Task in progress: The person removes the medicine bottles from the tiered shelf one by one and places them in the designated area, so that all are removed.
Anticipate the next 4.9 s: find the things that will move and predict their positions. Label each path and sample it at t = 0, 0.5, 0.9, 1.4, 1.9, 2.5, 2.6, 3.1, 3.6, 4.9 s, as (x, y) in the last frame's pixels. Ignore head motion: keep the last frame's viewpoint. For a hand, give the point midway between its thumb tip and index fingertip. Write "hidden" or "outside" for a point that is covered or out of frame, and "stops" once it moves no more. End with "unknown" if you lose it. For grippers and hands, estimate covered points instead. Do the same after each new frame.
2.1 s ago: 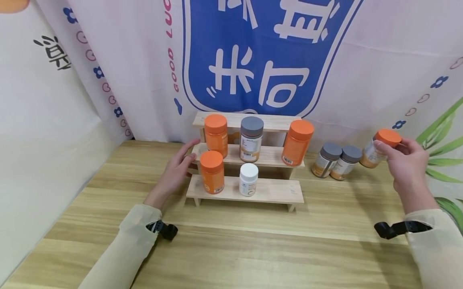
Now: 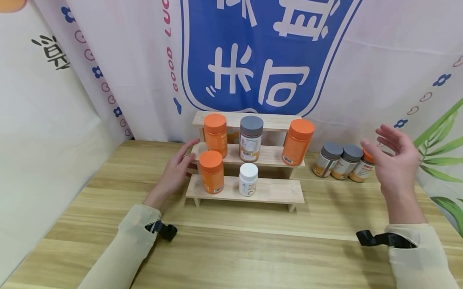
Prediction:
orange medicine bottle: (297, 142) (297, 142) (297, 142) (297, 142) (298, 142) (300, 144) (302, 145) (311, 147) (316, 148) (329, 152)
right hand: (366, 132) (338, 132) (323, 134) (302, 132) (290, 129) (294, 132) (296, 133) (305, 136) (313, 137) (328, 143)

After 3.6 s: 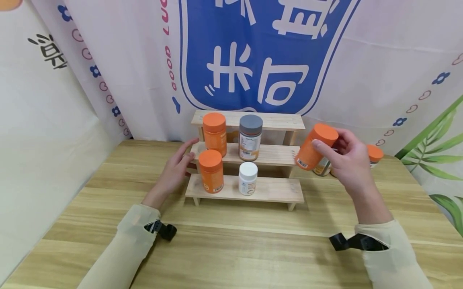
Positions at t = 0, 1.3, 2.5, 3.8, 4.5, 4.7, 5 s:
orange medicine bottle: (315, 147) (328, 151) (331, 165) (333, 172) stops
right hand: (313, 136) (328, 141) (327, 156) (330, 163) (324, 147) (312, 147) (291, 142)

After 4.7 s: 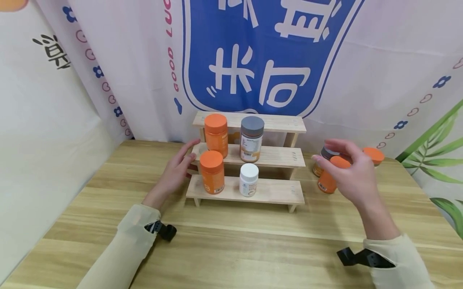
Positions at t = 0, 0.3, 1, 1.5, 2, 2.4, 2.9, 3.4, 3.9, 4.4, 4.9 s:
gray-capped bottle with white label: (252, 139) (252, 139) (252, 139) (251, 139) (252, 138) (265, 137) (289, 132) (310, 131) (331, 131) (348, 136) (368, 144)
right hand: (313, 149) (292, 144) (246, 130) (244, 128) (245, 126) (258, 125) (283, 120) (305, 118) (326, 119) (346, 125) (366, 133)

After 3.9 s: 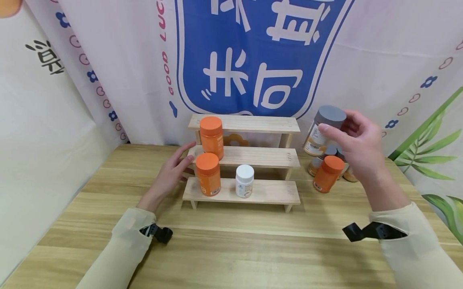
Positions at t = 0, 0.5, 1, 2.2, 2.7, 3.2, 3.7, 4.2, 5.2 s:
gray-capped bottle with white label: (324, 131) (341, 136) (360, 143) (371, 159) (358, 169) (351, 175) stops
right hand: (319, 120) (338, 125) (357, 132) (366, 150) (352, 163) (345, 167) (344, 165) (345, 166) (357, 152)

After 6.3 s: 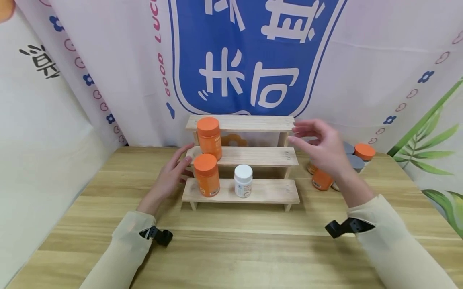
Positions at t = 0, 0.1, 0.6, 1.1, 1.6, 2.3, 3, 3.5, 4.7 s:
orange medicine bottle: (210, 138) (210, 138) (210, 138) (210, 138) (210, 138) (210, 139) (217, 137) (234, 132) (280, 134)
right hand: (284, 131) (276, 130) (247, 124) (221, 125) (205, 124) (199, 129) (206, 127) (224, 121) (272, 124)

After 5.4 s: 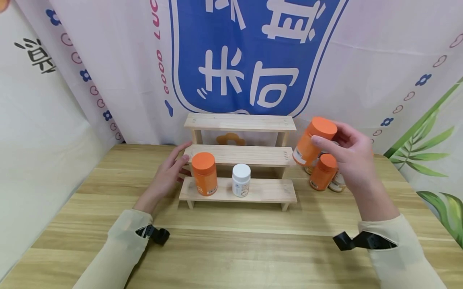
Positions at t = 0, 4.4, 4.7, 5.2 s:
orange medicine bottle: (314, 142) hidden (365, 176) (364, 176)

